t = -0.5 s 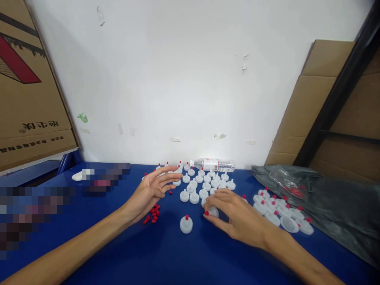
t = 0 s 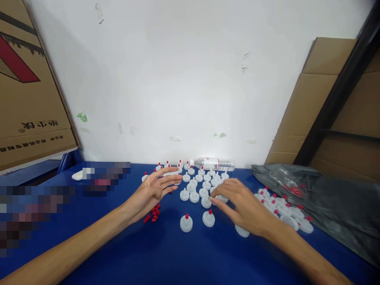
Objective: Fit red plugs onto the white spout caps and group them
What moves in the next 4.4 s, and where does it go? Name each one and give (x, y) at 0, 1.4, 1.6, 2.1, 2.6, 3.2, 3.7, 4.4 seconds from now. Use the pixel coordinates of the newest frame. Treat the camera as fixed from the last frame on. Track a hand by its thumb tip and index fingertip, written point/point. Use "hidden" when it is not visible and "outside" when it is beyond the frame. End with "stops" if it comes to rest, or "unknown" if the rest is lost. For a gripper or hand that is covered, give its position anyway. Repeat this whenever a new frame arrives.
white spout cap: hidden (226, 181) (215, 191) (205, 202) (198, 210) (238, 176) (239, 189) (239, 189)
small red plug: hidden (175, 188) (186, 190) (192, 202) (191, 210) (235, 172) hidden hidden
small red plug: hidden hidden hidden hidden hidden hidden (164, 188) (182, 189)
left hand: (160, 200)/(177, 170) (175, 188)/(178, 189) (182, 191)/(190, 189) (191, 205)/(195, 200) (188, 210)/(188, 225) (165, 183)/(166, 186) (165, 187)/(165, 189) (181, 192)/(186, 186)
right hand: (213, 200)/(212, 201) (225, 184)/(219, 178) (215, 196)/(211, 186) (206, 213)/(201, 204) (207, 220)/(196, 213) (235, 174)/(235, 173) (231, 173)/(226, 177) (207, 195)/(201, 186)

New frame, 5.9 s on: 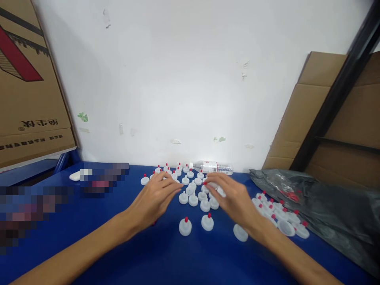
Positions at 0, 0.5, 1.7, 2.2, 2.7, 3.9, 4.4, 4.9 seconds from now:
white spout cap: (211, 186) (231, 185) hidden hidden (232, 186) stops
small red plug: (205, 184) (231, 180) hidden hidden (233, 181) stops
white spout cap: hidden hidden (215, 184) (202, 200) (196, 203) (230, 190) hidden hidden
small red plug: hidden hidden (176, 186) (188, 197) (187, 199) (227, 184) hidden hidden
left hand: (178, 189)/(185, 188) (162, 183)/(166, 184) (175, 186)/(176, 188) (186, 196)/(188, 197) (186, 200)/(190, 198) (158, 189)/(159, 190) (160, 187)/(161, 190) (174, 188)/(177, 184)
right hand: (211, 186)/(205, 182) (231, 177)/(232, 179) (216, 189)/(212, 178) (201, 208)/(198, 193) (201, 212)/(195, 197) (227, 185)/(229, 187) (225, 187)/(222, 189) (218, 189)/(210, 182)

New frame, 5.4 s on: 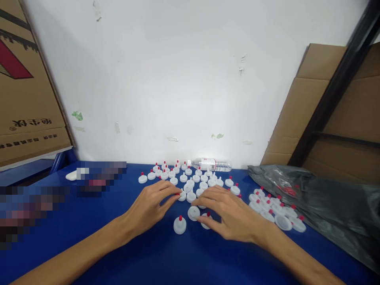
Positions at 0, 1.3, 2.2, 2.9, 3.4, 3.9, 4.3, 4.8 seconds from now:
white spout cap: (194, 212) (192, 206) (223, 177) (227, 196) (227, 196) (227, 196) (227, 196) hidden
small red plug: (179, 194) (183, 205) (220, 174) (225, 183) (229, 190) (229, 190) (229, 190) hidden
left hand: (178, 196)/(183, 195) (181, 204)/(181, 213) (138, 177)/(160, 168) (154, 182)/(159, 181) (162, 191)/(158, 188) (158, 189)/(154, 195) (158, 187)/(155, 192) (158, 190)/(157, 192)
right hand: (199, 218)/(191, 207) (195, 216)/(191, 205) (220, 176)/(220, 175) (221, 181)/(220, 181) (223, 175)/(220, 179) (222, 175)/(222, 182) (223, 175)/(217, 174) (217, 181)/(211, 174)

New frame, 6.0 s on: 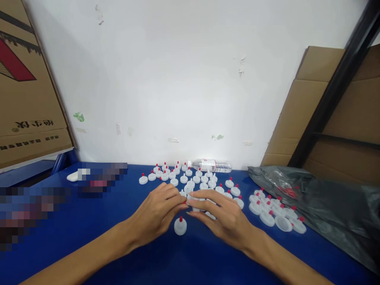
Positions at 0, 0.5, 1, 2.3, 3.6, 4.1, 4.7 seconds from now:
white spout cap: (192, 201) (225, 178) (225, 176) hidden hidden hidden hidden
small red plug: (185, 202) (222, 175) (226, 171) hidden hidden hidden hidden
white spout cap: hidden hidden hidden (221, 171) (180, 197) (219, 166) (220, 178)
small red plug: hidden hidden hidden (166, 183) (173, 198) (216, 160) hidden
left hand: (185, 204)/(186, 209) (153, 183)/(144, 191) (153, 186)/(147, 194) (166, 185)/(169, 185) (176, 193)/(173, 205) (150, 183)/(169, 175) (145, 190)/(167, 185)
right hand: (195, 212)/(188, 204) (221, 176)/(222, 175) (226, 174)/(225, 174) (216, 171)/(217, 172) (182, 205)/(181, 201) (215, 166)/(214, 170) (217, 169)/(217, 178)

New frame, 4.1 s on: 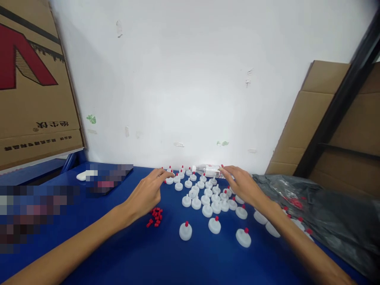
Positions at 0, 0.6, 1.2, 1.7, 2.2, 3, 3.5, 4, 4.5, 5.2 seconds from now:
white spout cap: (225, 172) (226, 184) stops
small red plug: (222, 166) hidden hidden hidden (227, 179) stops
white spout cap: hidden hidden hidden (218, 180) (197, 197) (192, 201) (203, 192) (242, 179) (239, 188) (239, 188)
small red plug: hidden hidden (163, 206) (170, 197) (184, 195) (184, 201) (195, 191) (238, 174) hidden hidden
small red plug: hidden hidden hidden hidden hidden hidden hidden (161, 209) (168, 203) (180, 189)
left hand: (157, 186)/(175, 178) (152, 192)/(173, 188) (163, 205)/(162, 208) (169, 198)/(169, 201) (183, 197)/(187, 195) (182, 200)/(186, 205) (183, 199)/(184, 200) (163, 215)/(163, 213) (168, 204)/(168, 208) (178, 191)/(182, 189)
right hand: (221, 172)/(219, 176) (223, 175)/(222, 184) (214, 180)/(211, 184) (214, 176)/(214, 175) (199, 204)/(191, 196) (195, 209)/(191, 209) (204, 197)/(195, 194) (239, 175)/(239, 178) (236, 176)/(238, 183) (214, 187)/(214, 186)

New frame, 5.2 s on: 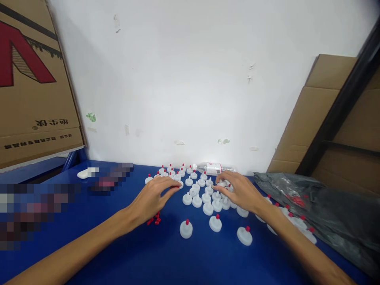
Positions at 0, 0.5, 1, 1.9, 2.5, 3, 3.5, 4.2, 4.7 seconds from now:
white spout cap: (221, 186) (198, 200) (192, 201) (219, 185) hidden hidden hidden hidden (220, 185)
small red plug: (180, 187) (189, 197) (186, 201) hidden hidden hidden hidden hidden (221, 180)
white spout cap: hidden hidden hidden hidden (211, 184) (219, 179) (200, 192) (197, 196) (194, 203)
small red plug: hidden hidden hidden (161, 206) (169, 199) (176, 188) (184, 193) (188, 195) (186, 205)
left hand: (179, 189)/(182, 187) (187, 199)/(191, 198) (183, 201)/(185, 211) (161, 211)/(161, 209) (167, 202)/(169, 203) (174, 190)/(179, 190) (182, 195)/(188, 192) (184, 197)/(191, 195) (182, 199)/(192, 206)
right hand: (215, 185)/(215, 184) (198, 208)/(193, 195) (194, 213)/(193, 213) (220, 181)/(220, 190) (211, 184)/(206, 183) (214, 179)/(213, 177) (201, 200)/(194, 189) (198, 203)/(193, 197) (207, 206)/(197, 216)

